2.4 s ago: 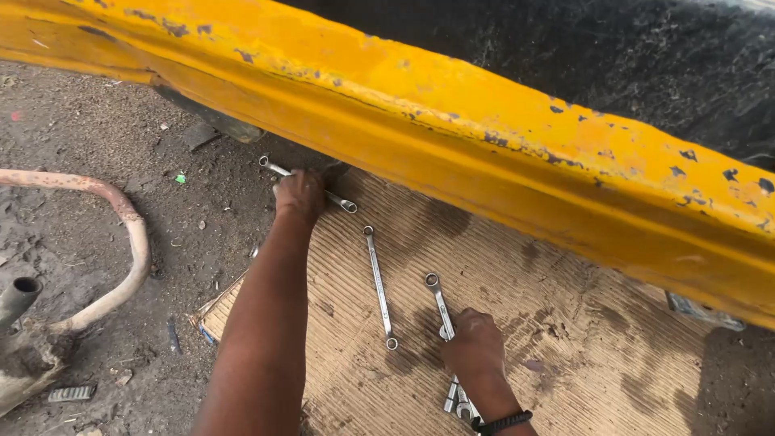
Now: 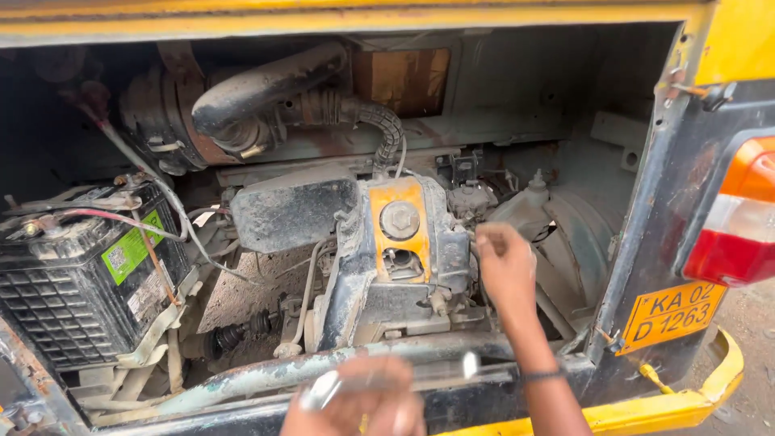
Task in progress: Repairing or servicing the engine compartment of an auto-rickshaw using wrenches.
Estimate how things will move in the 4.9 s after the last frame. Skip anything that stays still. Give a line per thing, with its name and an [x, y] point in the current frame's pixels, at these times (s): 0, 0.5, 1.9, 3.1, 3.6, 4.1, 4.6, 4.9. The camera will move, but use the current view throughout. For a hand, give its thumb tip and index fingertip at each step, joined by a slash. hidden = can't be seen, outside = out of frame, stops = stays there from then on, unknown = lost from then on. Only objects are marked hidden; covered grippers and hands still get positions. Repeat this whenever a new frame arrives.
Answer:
long offset ring spanner: [390, 379] [483, 144] [480, 142] [463, 165] [468, 156] [471, 148] [510, 258] [511, 256]
engine cover bolt: hidden hidden [455, 215] [458, 226] [455, 226] [453, 225] [477, 216] [474, 213]
left hand: [391, 409]/[394, 409] [494, 136]/[480, 143] [460, 172]/[460, 171] [475, 137]/[474, 106] [479, 142]/[463, 126] [484, 63]/[484, 87] [503, 280]/[529, 258] [505, 273]/[508, 261]
right hand: [483, 237]/[479, 232] [472, 224]/[473, 206] [467, 222]/[465, 212] [468, 221]/[463, 212] [468, 219]/[461, 214] [467, 223]/[462, 220] [479, 222]/[468, 211] [482, 217]/[471, 209]

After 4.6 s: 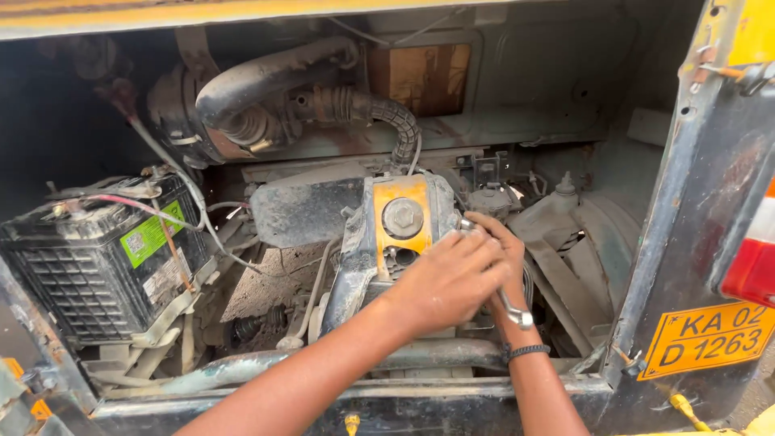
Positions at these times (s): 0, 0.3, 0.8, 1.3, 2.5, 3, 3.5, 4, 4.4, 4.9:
long offset ring spanner: [494, 271] [503, 269] [481, 162] [503, 240] [505, 182] [501, 179] [483, 264] [473, 169] [478, 300] [467, 165]
engine cover bolt: [461, 224] [466, 221] [454, 233] hidden hidden hidden [452, 230] [453, 244] [458, 237] [459, 241]
left hand: [486, 294]/[513, 272] [495, 287]/[499, 274] [490, 154]/[474, 173] [507, 251]/[506, 230] [511, 196]/[503, 200] [517, 174]/[496, 183] [472, 258]/[464, 253] [479, 183]/[470, 194] [465, 288]/[471, 276] [484, 177]/[473, 187]
right hand: [477, 232]/[466, 219] [481, 227]/[471, 217] [469, 237]/[463, 230] [490, 232]/[478, 228] [484, 231]/[465, 233] [479, 234]/[462, 235] [475, 238]/[468, 253] [469, 237]/[455, 241] [474, 236]/[460, 230] [477, 235]/[462, 237]

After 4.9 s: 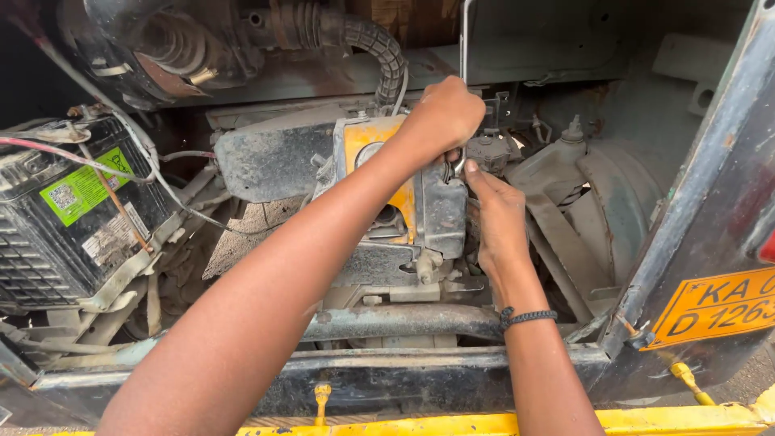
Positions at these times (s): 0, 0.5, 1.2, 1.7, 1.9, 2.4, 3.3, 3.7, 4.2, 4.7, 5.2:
long offset ring spanner: [463, 82] [482, 146] [476, 231] [464, 86] [475, 244] [474, 87] [468, 91] [462, 95] [480, 250] [474, 88] [465, 99]
left hand: [481, 96]/[469, 110] [488, 162]/[476, 151] [466, 223]/[467, 211] [473, 100]/[466, 120] [457, 236]/[457, 225] [474, 105]/[465, 127] [477, 94]/[463, 121] [474, 89]/[462, 116] [469, 250]/[474, 233] [487, 73]/[472, 97] [467, 102]/[460, 114]
right hand: [471, 166]/[455, 169] [477, 165]/[458, 175] [463, 166]/[449, 167] [467, 165]/[452, 172] [457, 166]/[444, 163] [467, 170]/[451, 168] [460, 177]/[450, 172] [453, 184]/[450, 177] [467, 179]/[456, 167] [458, 182]/[453, 175] [466, 182]/[464, 162]

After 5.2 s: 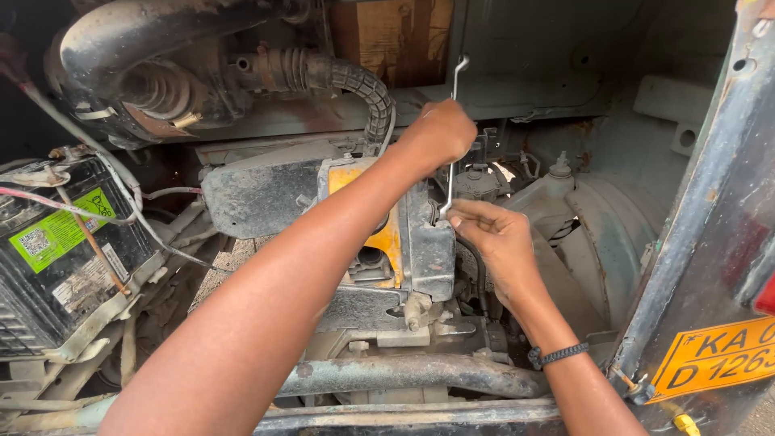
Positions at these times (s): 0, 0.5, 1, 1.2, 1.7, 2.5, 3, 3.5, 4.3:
long offset ring spanner: [453, 137] [477, 289] [455, 126] [444, 117] [485, 139] [473, 134] [475, 280] [452, 125] [483, 254]
left hand: [455, 140]/[448, 152] [472, 271]/[466, 260] [473, 122]/[457, 141] [457, 100]/[452, 134] [488, 148]/[474, 159] [482, 142]/[470, 148] [471, 275]/[477, 264] [460, 126]/[458, 142] [474, 261]/[482, 252]
right hand: [455, 221]/[453, 201] [464, 236]/[442, 210] [455, 220]/[453, 196] [459, 212]/[457, 199] [457, 220]/[457, 204] [456, 220]/[453, 207] [463, 211]/[458, 194] [455, 220]/[450, 207] [472, 232]/[449, 196]

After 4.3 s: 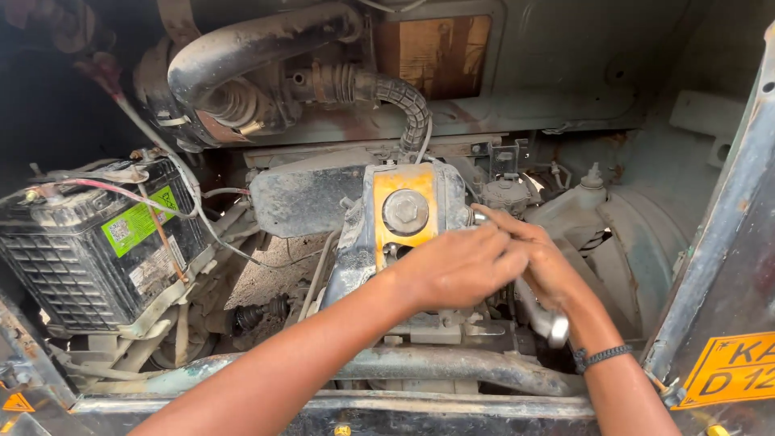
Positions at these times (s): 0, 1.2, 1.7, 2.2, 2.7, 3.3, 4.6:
long offset ring spanner: [511, 269] [528, 212] [488, 129] [496, 147] [499, 297] [493, 144] [498, 138]
left hand: [501, 276]/[510, 266] [517, 220]/[520, 202] [501, 116]/[493, 156] [507, 145]/[501, 152] [487, 296]/[487, 285] [505, 141]/[495, 153] [504, 136]/[498, 164]
right hand: [500, 247]/[478, 211] [514, 226]/[495, 226] [506, 217]/[492, 209] [483, 230]/[479, 220] [497, 226]/[484, 211] [490, 234]/[488, 208] [491, 229]/[491, 212]

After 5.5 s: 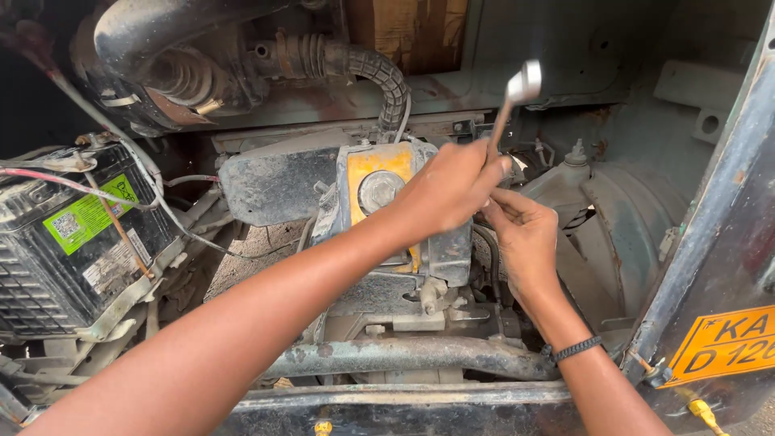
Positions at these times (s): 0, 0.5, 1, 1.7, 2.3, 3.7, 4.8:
long offset ring spanner: [492, 150] [492, 150] [496, 151] [481, 124] [497, 150] [465, 161] [457, 151]
left hand: [507, 160]/[492, 169] [496, 170]/[484, 180] [502, 162]/[486, 177] [491, 137]/[479, 154] [504, 159]/[490, 169] [463, 157]/[460, 148] [466, 143]/[457, 142]
right hand: [483, 201]/[478, 189] [479, 210]/[471, 196] [480, 207]/[472, 195] [473, 216]/[480, 186] [476, 206]/[470, 198] [465, 200]/[462, 194] [475, 199]/[470, 186]

